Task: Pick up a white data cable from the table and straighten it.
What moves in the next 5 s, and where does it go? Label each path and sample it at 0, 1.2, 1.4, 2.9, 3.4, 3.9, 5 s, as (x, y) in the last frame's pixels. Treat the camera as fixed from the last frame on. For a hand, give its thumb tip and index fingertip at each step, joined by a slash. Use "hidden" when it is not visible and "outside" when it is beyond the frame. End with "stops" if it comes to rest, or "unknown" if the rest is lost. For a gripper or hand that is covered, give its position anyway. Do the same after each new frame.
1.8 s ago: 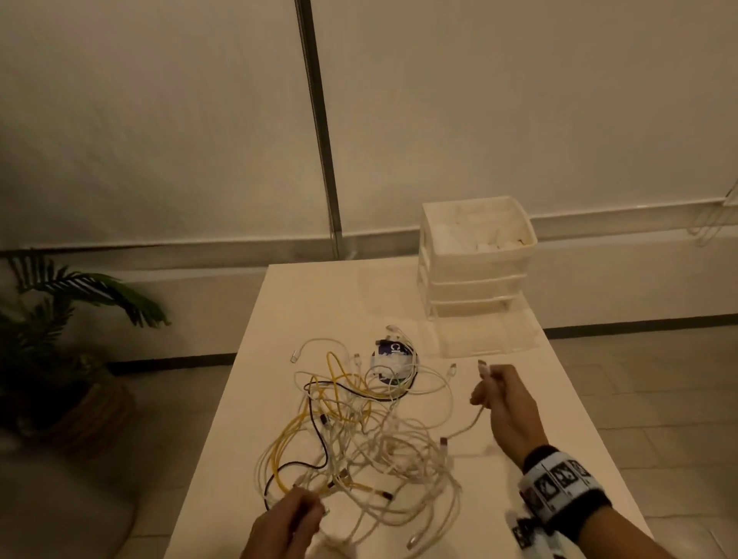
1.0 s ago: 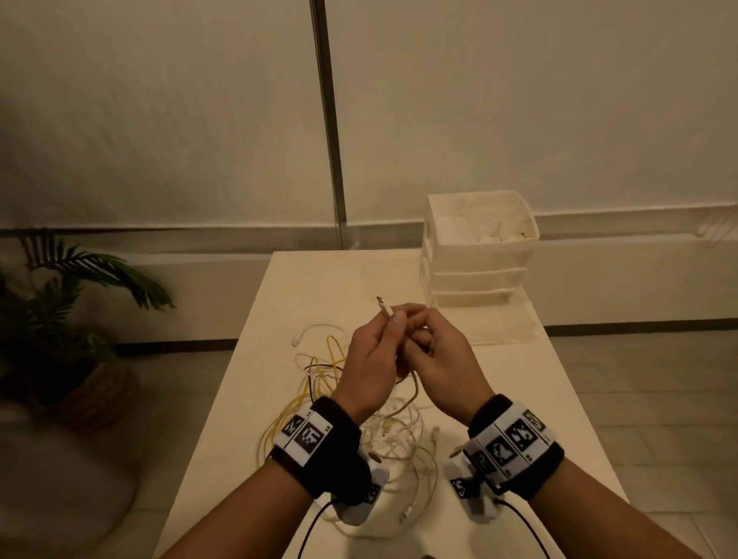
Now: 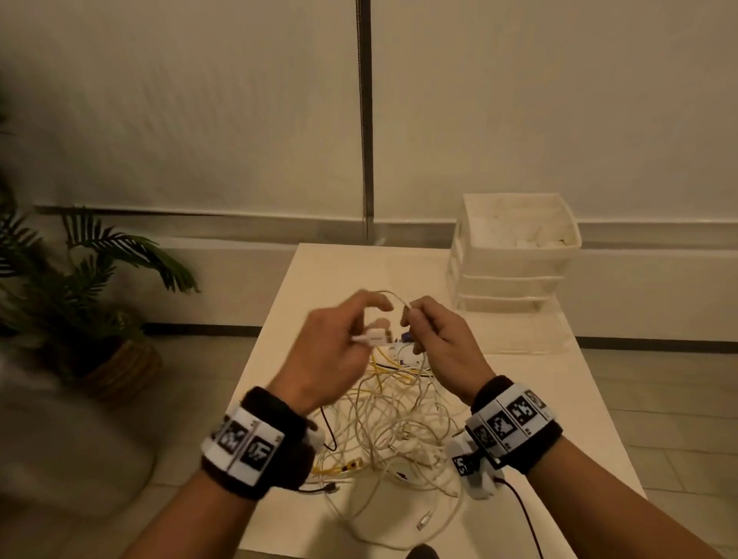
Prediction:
white data cable: (390, 294) (375, 224) (338, 263) (414, 482) (376, 500) (381, 486) (364, 404)
white data cable: hidden hidden hidden (455, 475) (455, 475) (462, 471) (369, 400)
left hand: (379, 321)/(393, 305) (422, 290)/(444, 252) (420, 309)/(426, 311) (347, 300)/(334, 343) (380, 350)/(362, 398) (358, 335)/(356, 379) (404, 291)/(406, 294)
right hand: (412, 309)/(407, 326) (442, 313)/(439, 338) (428, 310)/(422, 339) outside (458, 461)/(479, 462) (457, 465)/(476, 471) (397, 308)/(386, 308)

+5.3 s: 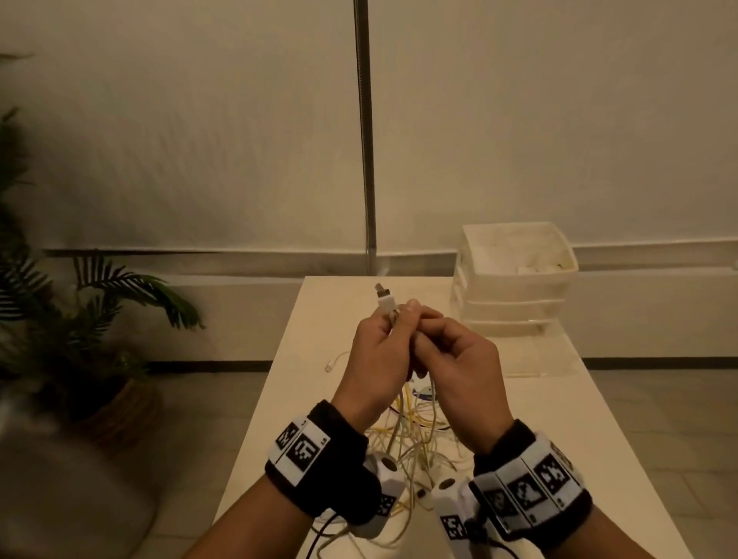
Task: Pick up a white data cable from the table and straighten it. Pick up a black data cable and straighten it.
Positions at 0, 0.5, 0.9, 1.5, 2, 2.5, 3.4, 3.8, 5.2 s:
white data cable: (394, 429) (354, 368) (381, 473) (375, 381) (410, 459) (364, 381) (358, 384) (412, 470) hidden
white data cable: (431, 421) (375, 331) (433, 389) (412, 291) (383, 291) (408, 300) (412, 305) (344, 318) hidden
left hand: (414, 302)/(439, 323) (300, 212)/(325, 252) (413, 343)/(421, 342) (359, 235)/(375, 239) (412, 325)/(428, 325) (342, 249)/(360, 223) (337, 258)/(355, 250) (406, 337)/(431, 305) unknown
right hand: (414, 335)/(402, 327) (417, 366)/(414, 387) (433, 321)/(432, 349) (432, 357)/(424, 375) (442, 327)/(428, 342) (439, 356)/(432, 376) (439, 370)/(430, 383) (449, 368)/(440, 385) unknown

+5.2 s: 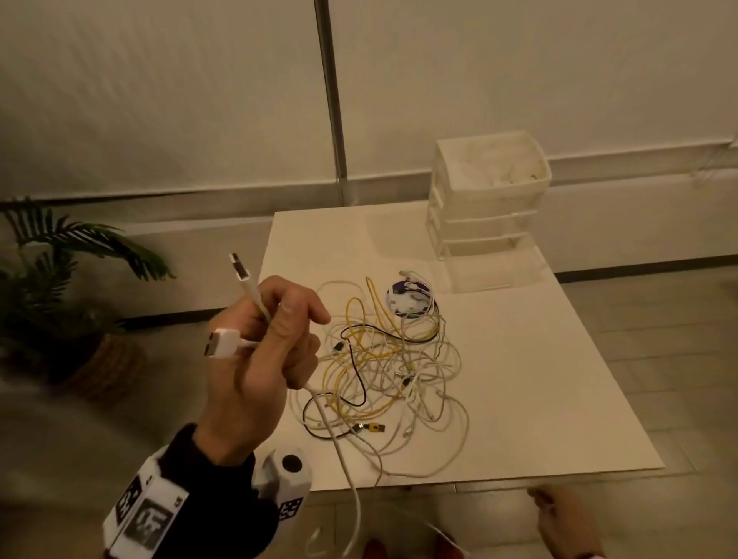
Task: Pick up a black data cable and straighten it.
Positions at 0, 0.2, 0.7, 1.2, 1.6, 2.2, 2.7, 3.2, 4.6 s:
white data cable: hidden hidden (355, 432) (419, 370) (389, 358) (334, 397) (323, 259) (373, 357) (334, 341)
white data cable: hidden hidden (375, 462) (435, 399) (406, 361) (351, 367) (349, 330) (384, 356) (349, 311)
white data cable: (455, 455) (455, 455) (467, 425) (449, 353) (425, 348) (415, 306) (378, 194) (361, 210) (366, 215)

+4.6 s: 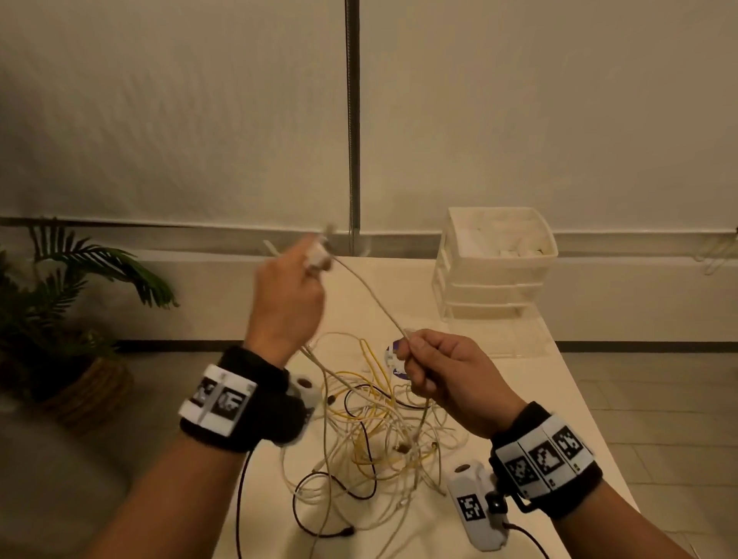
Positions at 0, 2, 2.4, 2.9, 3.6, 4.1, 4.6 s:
white data cable: (325, 415) hidden outside outside (303, 461) (381, 434) (384, 393)
white data cable: (344, 384) hidden outside outside (309, 474) (388, 452) (392, 411)
white data cable: (371, 294) hidden outside outside (317, 487) (394, 477) (399, 453)
black data cable: (371, 467) (371, 467) (371, 467) (360, 452) (387, 402) (412, 379) (388, 328)

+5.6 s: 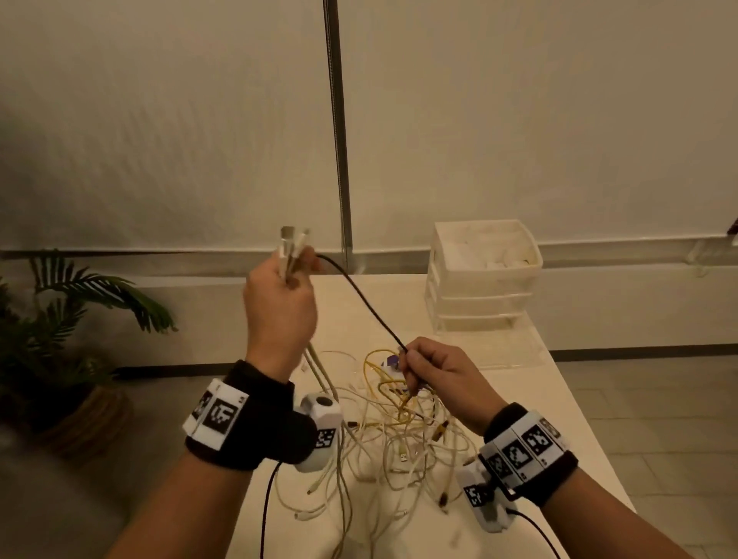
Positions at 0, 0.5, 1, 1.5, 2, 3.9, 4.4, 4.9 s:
white data cable: (317, 375) (342, 462) (347, 437) (335, 437) (339, 460) hidden hidden hidden
white data cable: (326, 386) (362, 456) (353, 454) (342, 464) (344, 483) hidden hidden hidden
white data cable: (341, 473) (389, 475) (356, 488) (349, 491) (345, 511) hidden hidden hidden
black data cable: (363, 300) (333, 275) (374, 278) (414, 181) (280, 199) hidden hidden hidden
left hand: (309, 254)/(325, 267) (379, 339)/(424, 299) (335, 246)/(348, 217) (307, 256)/(289, 202) (383, 323)/(401, 314) unknown
right hand: (409, 351)/(401, 369) (403, 336)/(390, 342) (396, 350)/(395, 372) (441, 335)/(432, 347) (417, 325)/(403, 344) unknown

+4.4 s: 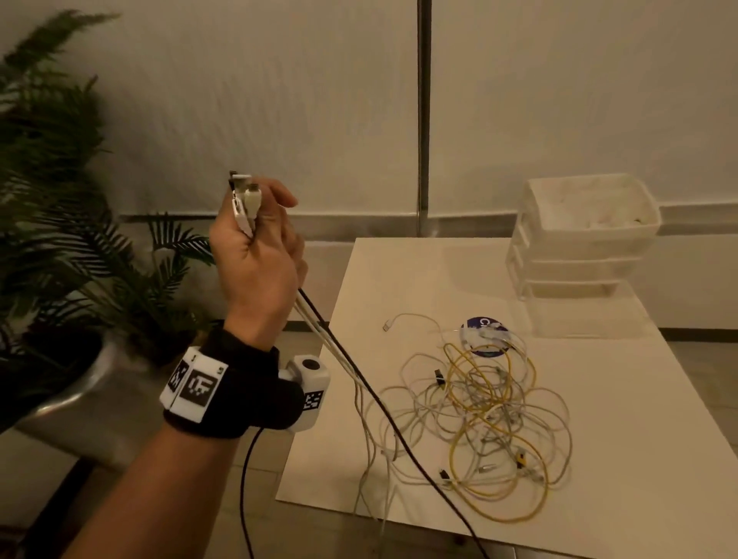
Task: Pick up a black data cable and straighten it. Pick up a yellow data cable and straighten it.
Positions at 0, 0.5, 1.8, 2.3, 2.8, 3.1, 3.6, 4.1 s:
white data cable: hidden hidden (453, 474) (442, 462) (462, 419) (478, 410) (444, 388) (419, 444)
white data cable: hidden hidden (467, 482) (453, 467) (469, 429) (485, 422) (454, 409) (427, 444)
white data cable: hidden hidden (484, 489) (466, 472) (477, 441) (493, 436) (471, 436) (426, 469)
black data cable: hidden hidden (476, 466) (458, 448) (472, 413) (490, 408) (445, 378) (405, 462)
yellow data cable: (490, 432) (490, 432) (490, 432) (490, 422) (479, 375) (476, 356) (461, 370) (473, 371)

